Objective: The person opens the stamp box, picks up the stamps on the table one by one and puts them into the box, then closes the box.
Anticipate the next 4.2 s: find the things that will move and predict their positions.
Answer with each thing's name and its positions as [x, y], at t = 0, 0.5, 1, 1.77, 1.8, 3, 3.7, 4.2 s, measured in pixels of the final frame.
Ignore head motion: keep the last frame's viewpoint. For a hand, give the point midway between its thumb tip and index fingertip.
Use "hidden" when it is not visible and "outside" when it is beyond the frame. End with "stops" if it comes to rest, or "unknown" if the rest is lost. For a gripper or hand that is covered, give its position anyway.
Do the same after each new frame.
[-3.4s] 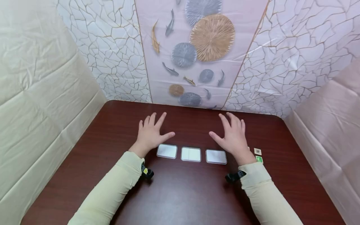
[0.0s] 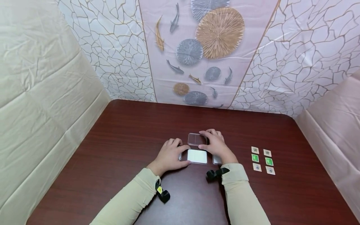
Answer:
clear plastic box lid: [221, 159] [221, 159] [223, 158] [224, 159] [224, 159] [222, 143] stops
left hand: [194, 155] [194, 154] [205, 156] [216, 158] stops
right hand: [203, 138] [216, 138] [224, 154] [225, 157] [225, 158] [224, 141] stops

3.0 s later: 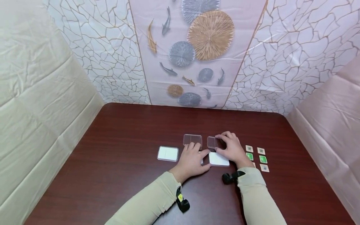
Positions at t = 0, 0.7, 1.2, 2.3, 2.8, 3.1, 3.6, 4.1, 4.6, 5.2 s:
left hand: [213, 157] [213, 157] [213, 157] [185, 154] [171, 152] [171, 153] stops
right hand: [219, 141] [218, 140] [218, 141] [199, 145] [181, 151] stops

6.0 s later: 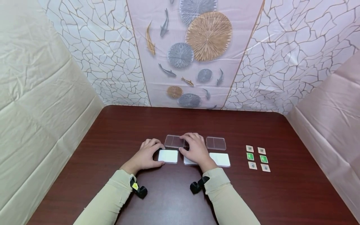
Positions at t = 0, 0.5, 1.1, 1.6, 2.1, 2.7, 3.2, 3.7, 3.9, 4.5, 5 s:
beige stamp with brown picture: [250, 149] [250, 149] [250, 149] [250, 149] [250, 149] [250, 149] [249, 148] [249, 148] [248, 146] [229, 151] [219, 156]
left hand: [169, 155] [169, 155] [169, 155] [168, 155] [169, 154] [183, 152] [211, 157] [216, 157] stops
right hand: [183, 142] [178, 141] [178, 141] [196, 130] [242, 135] [253, 145] [252, 145] [253, 145] [251, 143] [232, 148] [220, 154]

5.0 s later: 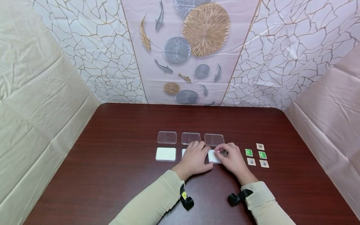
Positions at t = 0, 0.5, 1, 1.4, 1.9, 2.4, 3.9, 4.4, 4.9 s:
right hand: [219, 151] [216, 153] [215, 152] [214, 152] [219, 148] [253, 141] [265, 143] stops

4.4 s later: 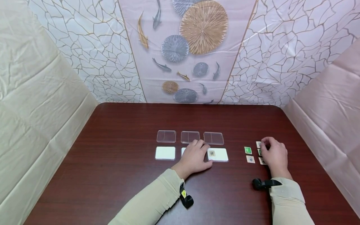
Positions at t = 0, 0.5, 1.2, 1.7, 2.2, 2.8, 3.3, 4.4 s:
beige stamp with brown picture: [260, 144] [258, 142] [243, 143] [231, 147] [225, 152] [223, 153] stops
right hand: [265, 141] [264, 139] [249, 141] [236, 144] [228, 149] [226, 151] [226, 150] [234, 146]

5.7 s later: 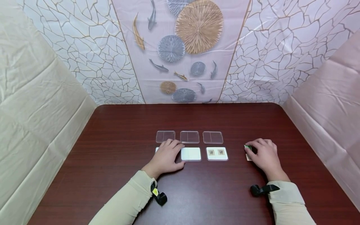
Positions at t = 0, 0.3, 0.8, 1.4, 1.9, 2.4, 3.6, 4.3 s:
green stamp: [248, 148] [248, 148] [247, 145] [233, 141] [216, 145] [204, 147] [186, 154] [185, 154]
right hand: [249, 146] [249, 146] [250, 142] [237, 140] [220, 142] [207, 144] [189, 151] [187, 150]

